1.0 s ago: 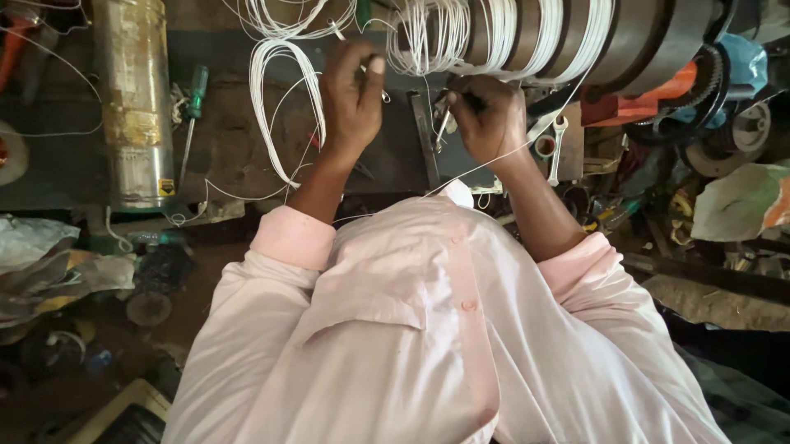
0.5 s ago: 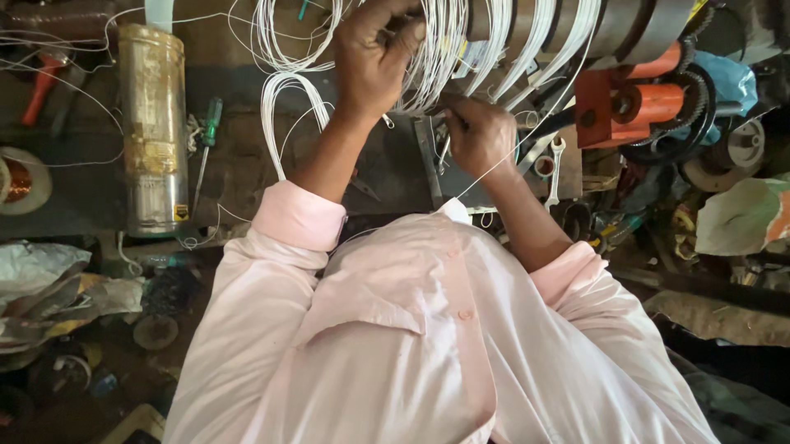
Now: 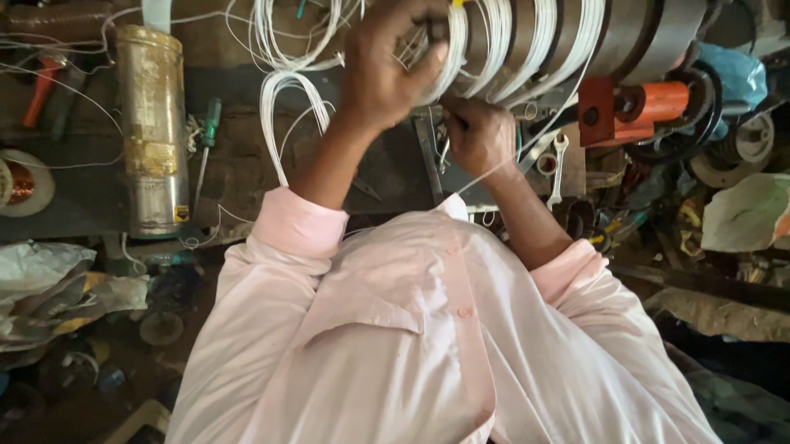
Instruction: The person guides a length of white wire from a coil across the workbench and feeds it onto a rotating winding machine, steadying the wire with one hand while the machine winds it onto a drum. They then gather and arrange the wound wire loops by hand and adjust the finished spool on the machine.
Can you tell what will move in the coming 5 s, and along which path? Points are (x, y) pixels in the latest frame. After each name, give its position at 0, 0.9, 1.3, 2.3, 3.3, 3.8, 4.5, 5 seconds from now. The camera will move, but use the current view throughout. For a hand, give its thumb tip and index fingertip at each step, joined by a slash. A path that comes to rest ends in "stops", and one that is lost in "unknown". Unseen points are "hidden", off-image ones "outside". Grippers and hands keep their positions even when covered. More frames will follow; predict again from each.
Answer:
bundle of white wire loops: (444, 52) (428, 68) (446, 56) (448, 49) (442, 50) (448, 45) (448, 41) (440, 45)
left hand: (445, 45)/(439, 9) (390, 85)/(377, 73) (431, 77)/(449, 78) (439, 62)/(445, 70) (416, 82)/(425, 83) (425, 82)/(423, 79) (442, 80)/(438, 78) (443, 91)/(434, 89)
right hand: (448, 115)/(443, 101) (448, 111)/(444, 100) (463, 98)/(470, 102) (445, 82)/(448, 81) (470, 100)/(435, 68) (463, 80)/(467, 64) (456, 76)/(453, 68) (451, 83)/(450, 72)

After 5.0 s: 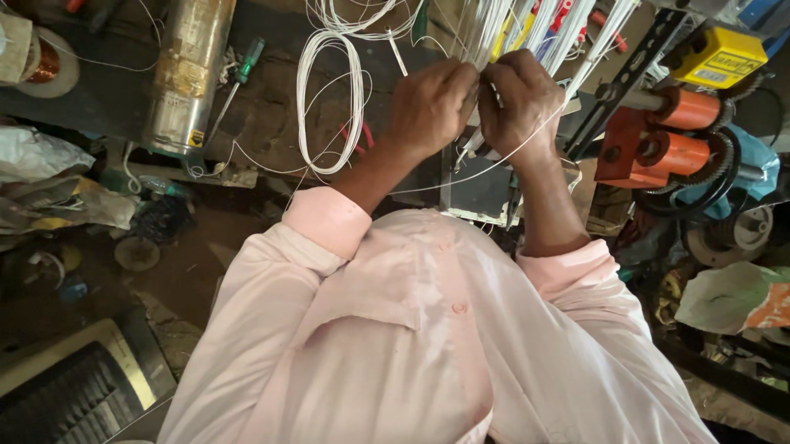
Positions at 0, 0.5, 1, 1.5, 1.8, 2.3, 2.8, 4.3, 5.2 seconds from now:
bundle of white wire loops: (484, 44) (479, 48) (486, 48) (484, 57) (490, 46) (485, 40) (485, 36) (479, 52) (480, 62)
left hand: (474, 89)/(467, 85) (478, 77)/(474, 75) (471, 88)/(467, 82) (459, 86)/(461, 85) (468, 101)/(471, 92) (470, 86)/(467, 85) (480, 82)/(477, 72) (466, 95)/(462, 92) (448, 84)/(450, 31)
right hand: (484, 83)/(486, 72) (481, 93)/(489, 80) (486, 101)/(487, 93) (494, 117)/(500, 118) (495, 99)/(481, 87) (483, 86)/(480, 73) (486, 81)/(489, 66) (484, 94)/(477, 73) (513, 176)/(519, 169)

